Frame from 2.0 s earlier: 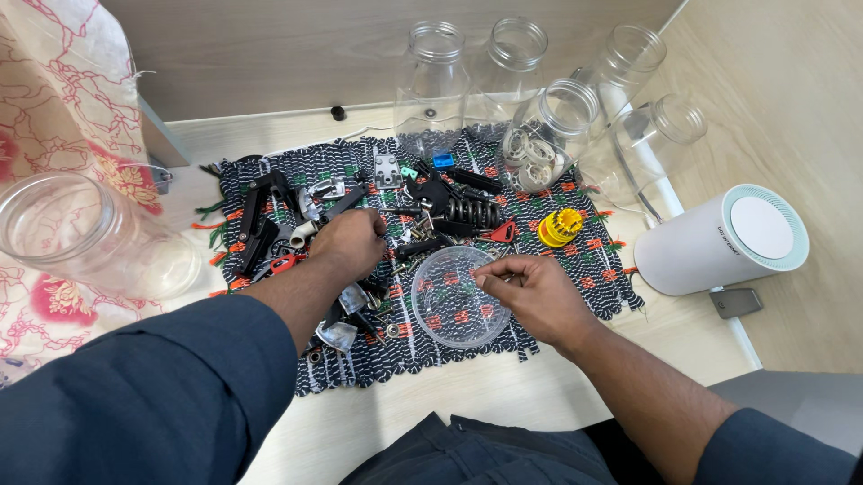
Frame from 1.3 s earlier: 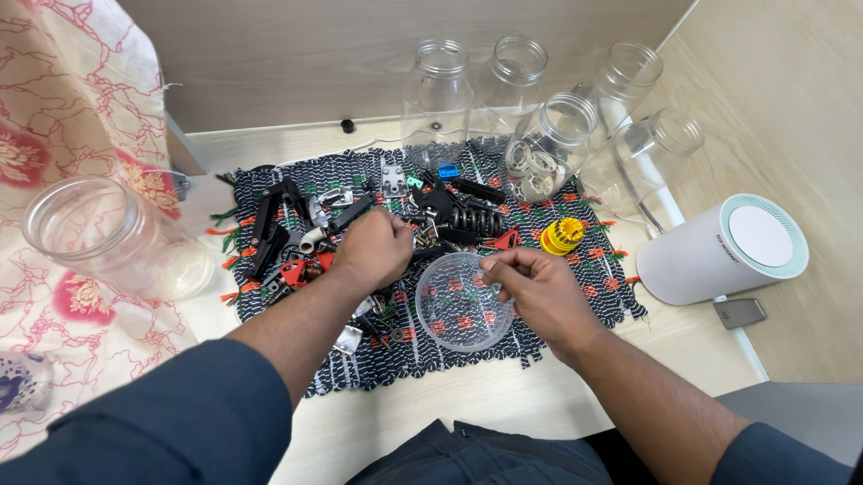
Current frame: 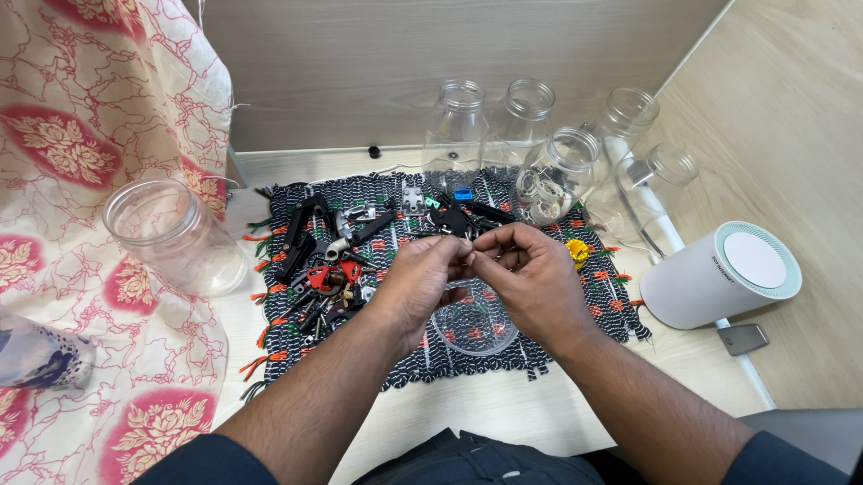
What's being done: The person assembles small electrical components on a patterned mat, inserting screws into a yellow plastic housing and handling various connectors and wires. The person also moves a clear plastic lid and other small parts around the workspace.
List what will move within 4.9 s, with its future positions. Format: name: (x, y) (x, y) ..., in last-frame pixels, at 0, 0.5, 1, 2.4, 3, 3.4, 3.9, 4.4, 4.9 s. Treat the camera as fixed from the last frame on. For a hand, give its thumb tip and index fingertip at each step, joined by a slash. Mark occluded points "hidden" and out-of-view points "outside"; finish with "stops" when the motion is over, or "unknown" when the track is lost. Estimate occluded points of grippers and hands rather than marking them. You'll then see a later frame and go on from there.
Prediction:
left hand: (465, 244)/(471, 259) (417, 236)/(425, 245) (373, 280)/(375, 280) (411, 247)/(404, 241) (451, 220)/(446, 202) (443, 228)/(436, 218) (368, 250)/(365, 244) (401, 279)/(403, 277) (384, 287)/(403, 289)
right hand: (475, 256)/(476, 250) (494, 279)/(494, 282) (499, 293)/(497, 296) (480, 268)/(475, 273) (467, 235)/(458, 243) (465, 244)/(459, 249) (493, 260)/(489, 265) stops

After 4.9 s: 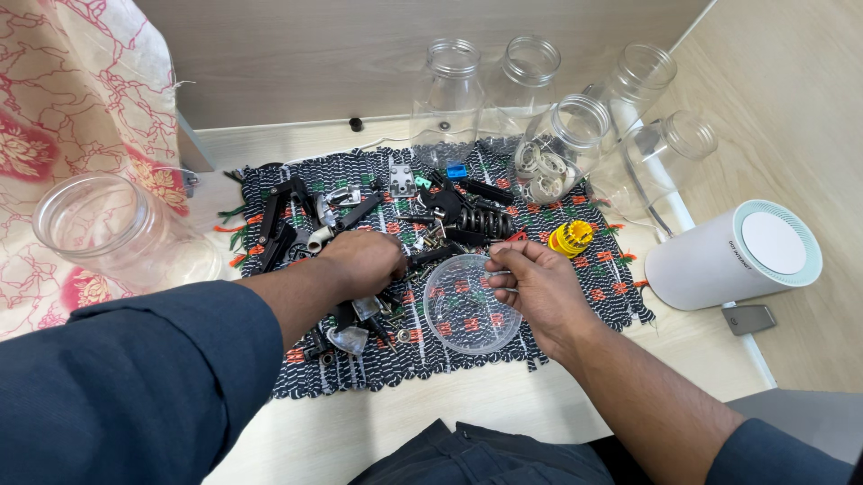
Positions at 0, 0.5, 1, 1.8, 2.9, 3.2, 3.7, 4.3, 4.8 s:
clear round plastic lid: (472, 304) (472, 304) (472, 304) (472, 304) (472, 304) (472, 304) (468, 301) (464, 284) (466, 284)
left hand: (377, 276)/(397, 276) (387, 263)/(386, 263) (461, 214)/(455, 176) (440, 199)/(433, 175) (368, 291)/(371, 266) (371, 291)/(373, 270) (364, 295)/(366, 290) (361, 272)/(377, 268) (366, 275)/(372, 272)
right hand: (497, 252)/(490, 256) (499, 248)/(494, 251) (488, 212)/(474, 216) (495, 198)/(494, 186) (477, 296)/(483, 285) (475, 285)/(479, 288) (503, 286)/(512, 284) (515, 265)/(525, 270) (518, 262)/(524, 264)

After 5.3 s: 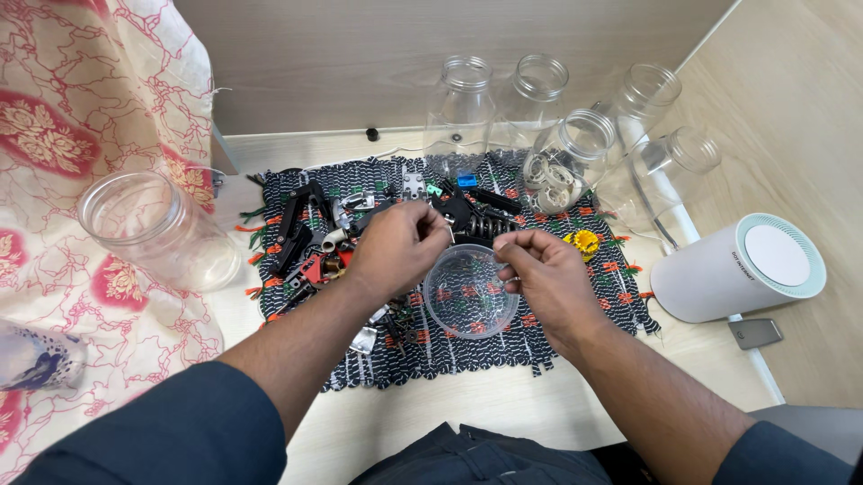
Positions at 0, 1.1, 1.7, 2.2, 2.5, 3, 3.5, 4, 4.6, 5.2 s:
clear round plastic lid: (471, 291) (471, 291) (471, 291) (471, 291) (471, 291) (471, 297) (477, 298) (498, 291) (496, 292) (484, 301)
long black plastic part: (432, 262) (432, 262) (432, 262) (432, 262) (432, 262) (429, 258) (386, 229) (379, 228) stops
small silver screw: (449, 232) (503, 200) (495, 245) hidden hidden hidden hidden hidden hidden hidden
left hand: (441, 232)/(436, 238) (498, 208)/(504, 220) (492, 253)/(489, 248) (399, 270)/(402, 267) (409, 278)/(413, 267) (419, 270)/(414, 260) (372, 248)/(355, 229) (432, 290)/(447, 265) (390, 277)/(392, 269) (411, 286)/(415, 280)
right hand: (500, 249)/(494, 250) (513, 221)/(508, 209) (506, 244)/(501, 246) (488, 296)/(482, 295) (516, 283)/(519, 286) (512, 304)/(516, 299) (520, 302)/(523, 302) (539, 299)/(542, 296) (536, 301)/(539, 299) (525, 308)/(527, 305)

